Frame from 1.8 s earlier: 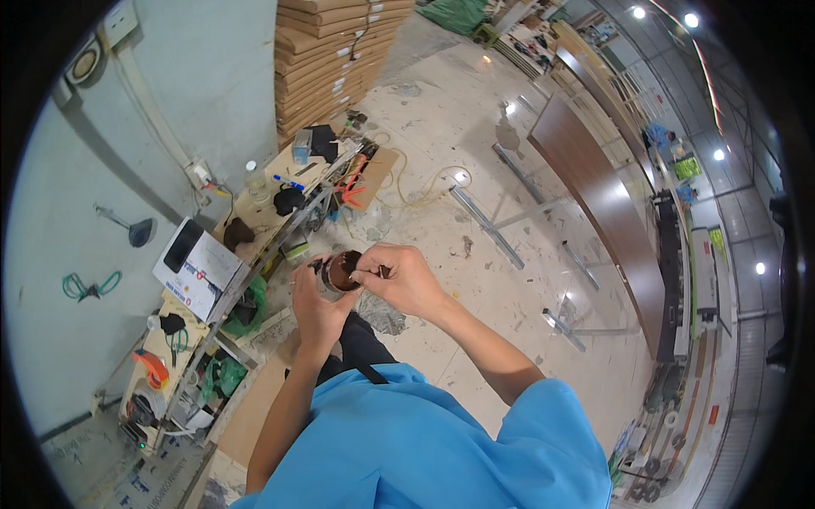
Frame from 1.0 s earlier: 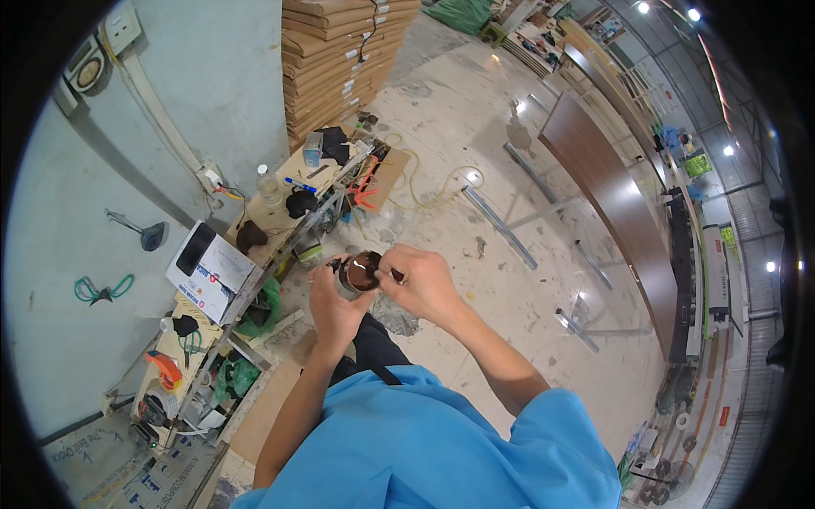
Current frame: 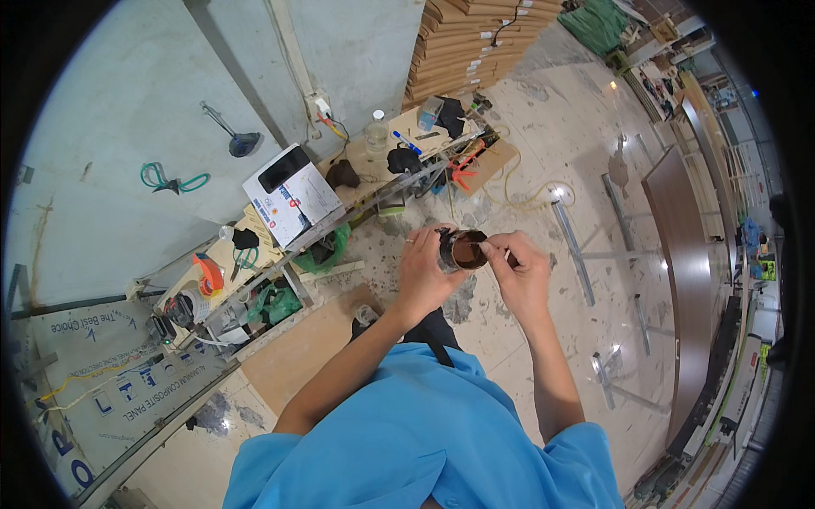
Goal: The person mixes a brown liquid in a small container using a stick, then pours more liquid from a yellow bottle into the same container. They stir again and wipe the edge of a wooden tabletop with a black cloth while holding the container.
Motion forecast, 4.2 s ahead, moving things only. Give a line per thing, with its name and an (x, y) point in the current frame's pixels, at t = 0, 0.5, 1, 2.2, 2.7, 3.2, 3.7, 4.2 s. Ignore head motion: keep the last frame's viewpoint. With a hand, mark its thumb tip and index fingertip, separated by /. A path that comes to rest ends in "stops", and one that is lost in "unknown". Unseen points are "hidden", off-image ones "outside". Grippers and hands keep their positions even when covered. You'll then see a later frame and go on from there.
thin stirring stick: (489, 248) (485, 255) (480, 262) (491, 251) (485, 259) (475, 266) stops
right hand: (486, 254)/(490, 251) (485, 255)/(489, 259) (479, 262)/(481, 258) (484, 257)/(487, 256) (478, 259)/(484, 261) (469, 262)/(474, 263) stops

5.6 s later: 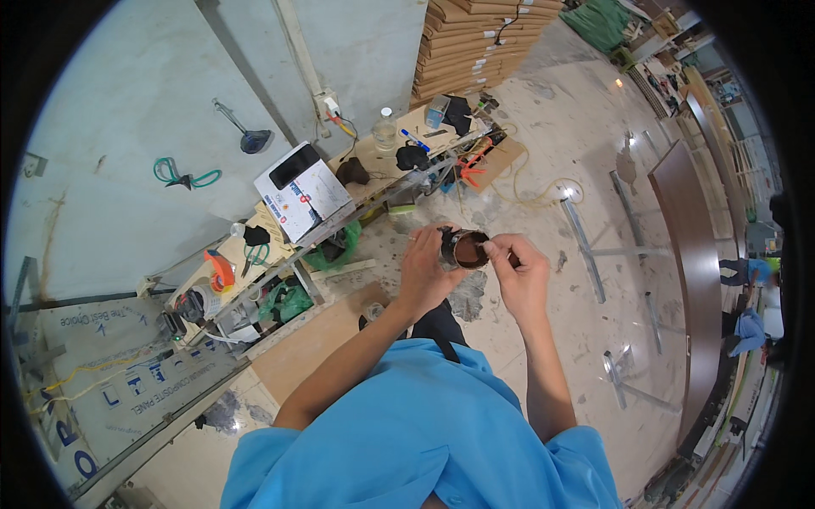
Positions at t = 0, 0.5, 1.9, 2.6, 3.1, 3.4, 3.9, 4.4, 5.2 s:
small container of brown liquid: (466, 249) (468, 250) (459, 250) (453, 239) (444, 242) (433, 247) (476, 235) (565, 218) (597, 137)
thin stirring stick: (490, 246) (498, 249) (480, 254) (487, 239) (473, 253) (461, 260) (512, 244) (592, 236) (622, 152)
left hand: (466, 269)/(455, 230) (468, 270)/(457, 232) (465, 271)/(451, 231) (457, 261)/(439, 220) (446, 260)/(427, 222) (438, 266)/(416, 229) (482, 249)/(467, 214) (564, 236)/(563, 205) (602, 150)/(591, 125)
right hand: (488, 251)/(493, 250) (492, 252)/(497, 253) (480, 248)/(485, 250) (494, 243)/(496, 241) (485, 258)/(478, 252) (474, 266)/(471, 260) (518, 250)/(517, 241) (593, 240)/(593, 237) (625, 151)/(621, 152)

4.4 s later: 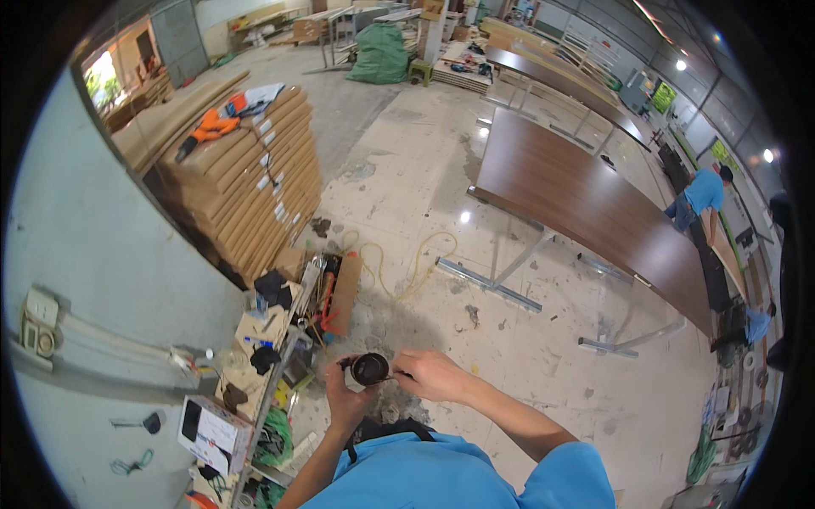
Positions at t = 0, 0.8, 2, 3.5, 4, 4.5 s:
small container of brown liquid: (369, 369) (371, 235) (313, 293) (441, 95) (457, 75) (469, 59)
thin stirring stick: (396, 375) (403, 228) hidden hidden (480, 78) (477, 56)
black cloth: (273, 288) (273, 288) (298, 266) (460, 128) (476, 92) (484, 66)
left hand: (380, 384)/(358, 361) (383, 246)/(360, 227) (327, 286)/(302, 293) (439, 102)/(442, 94) (456, 79)/(456, 72) (466, 63)/(468, 55)
right hand: (399, 379)/(400, 374) (404, 224)/(403, 227) (286, 236)/(287, 240) (466, 109)/(463, 112) (482, 78)/(480, 80) (478, 56)/(479, 55)

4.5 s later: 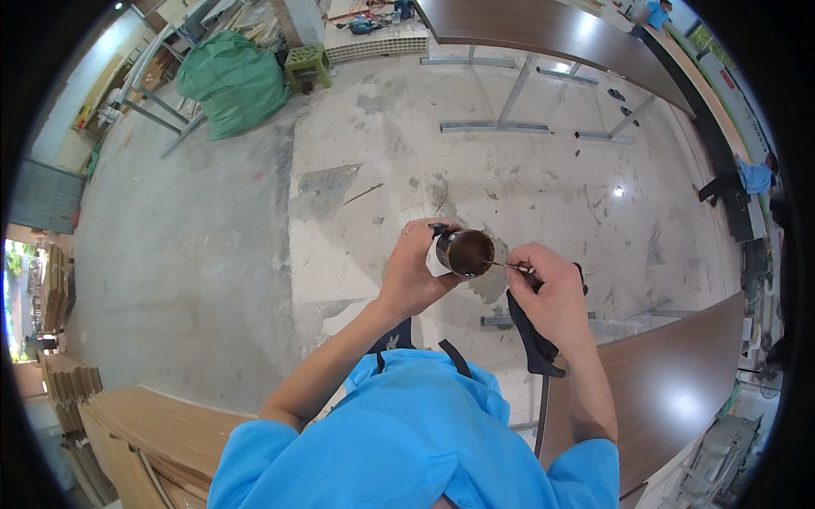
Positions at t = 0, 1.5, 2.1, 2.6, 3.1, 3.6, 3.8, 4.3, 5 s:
small container of brown liquid: (467, 253) (423, 68) (403, 85) (399, 89) (394, 91) (383, 91) (373, 93) (361, 91) (379, 80)
thin stirring stick: (506, 265) hidden (453, 55) (453, 61) (457, 58) (411, 55) (420, 64) (415, 54) (445, 58)
black cloth: (536, 333) (457, 77) (446, 57) (448, 65) (449, 64) (430, 29) (435, 39) (433, 34) (427, 59)
left hand: (462, 273)/(457, 229) (424, 77)/(413, 61) (405, 94)/(395, 79) (402, 97)/(392, 83) (399, 96)/(387, 86) (390, 98)/(377, 84) (380, 98)/(367, 87) (370, 96)/(356, 86) (386, 88)/(375, 74)
right hand: (509, 274)/(512, 262) (446, 69)/(447, 71) (455, 57)/(457, 55) (456, 63)/(458, 61) (458, 61)/(460, 61) (428, 56)/(423, 52) (433, 67)/(429, 64) (426, 60)/(423, 57) (441, 61)/(443, 63)

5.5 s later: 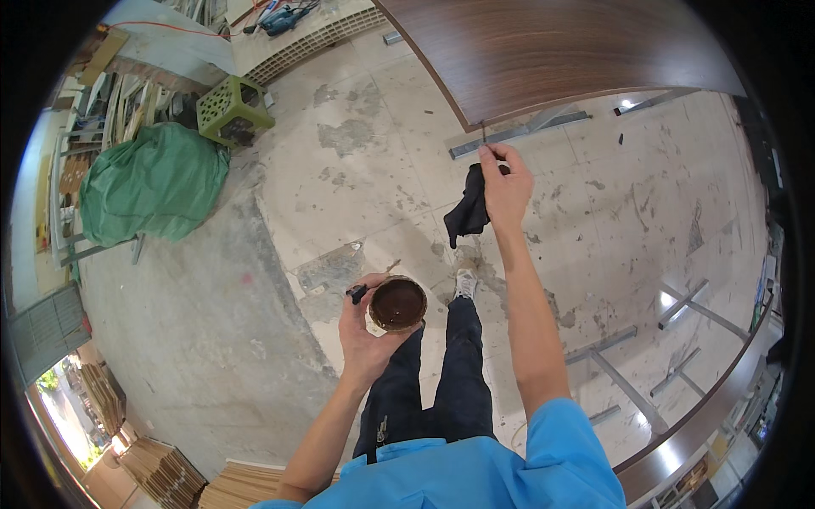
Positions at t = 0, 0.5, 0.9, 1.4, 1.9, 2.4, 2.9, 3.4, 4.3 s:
small container of brown liquid: (397, 304) (406, 304) (429, 297) (457, 292) (457, 271) (466, 252) (507, 250) (534, 245) (552, 239)
thin stirring stick: (485, 137) (505, 133) (498, 140) (506, 132) (534, 129) (505, 137) (566, 118) (535, 123) (601, 111)
black cloth: (469, 209) (483, 201) (485, 201) (494, 191) (514, 188) (505, 200) (549, 174) (537, 184) (586, 162)
left hand: (418, 326)/(383, 282) (425, 324)/(390, 279) (449, 318)/(414, 270) (483, 313)/(441, 262) (480, 296)/(436, 236) (489, 281)/(447, 215) (531, 279)/(487, 213) (556, 276)/(516, 207) (572, 267)/(536, 202)
right hand: (484, 151)/(486, 149) (495, 147)/(497, 145) (496, 146)/(498, 145) (509, 138)/(511, 137) (524, 141)/(528, 140) (517, 145)/(521, 144) (556, 132)/(558, 133) (548, 130)/(551, 130) (592, 122)/(594, 125)

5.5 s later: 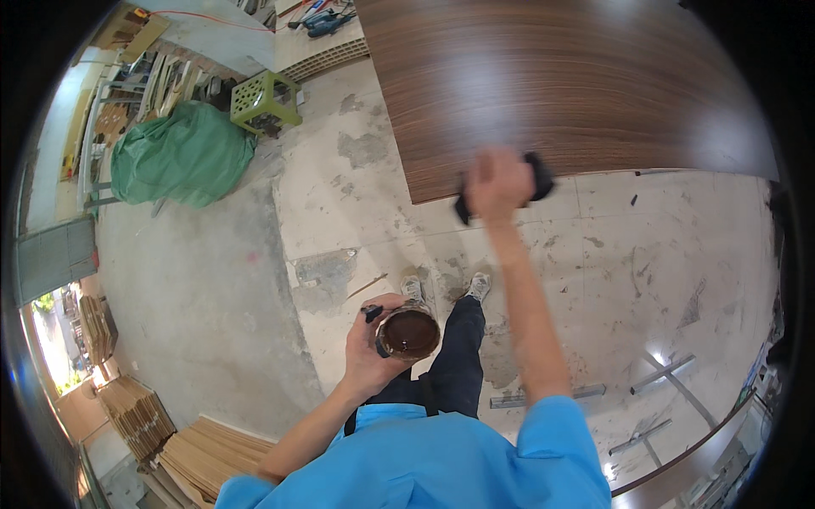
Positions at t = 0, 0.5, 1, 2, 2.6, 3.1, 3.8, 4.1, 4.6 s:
small container of brown liquid: (409, 332) (390, 343) (356, 331) (357, 310) (367, 314) (368, 317) (382, 314) (390, 317) (400, 315)
thin stirring stick: hidden hidden hidden (346, 230) (450, 215) (467, 209) (455, 210) (459, 208) (521, 196)
black cloth: (535, 178) (443, 268) (519, 180) (390, 242) (429, 273) (438, 266) (438, 265) (442, 265) (487, 246)
left hand: (426, 356)/(399, 303) (411, 370)/(378, 310) (381, 356)/(347, 302) (379, 340)/(346, 278) (378, 339)/(353, 284) (379, 341)/(354, 288) (390, 340)/(369, 285) (398, 341)/(379, 285) (411, 340)/(389, 282)
right hand: (472, 156)/(479, 151) (459, 213)/(467, 207) (466, 156)/(475, 152) (356, 240)/(359, 232) (444, 231)/(448, 228) (460, 222)/(464, 220) (457, 222)/(462, 221) (471, 216)/(476, 217) (508, 207)/(512, 211)

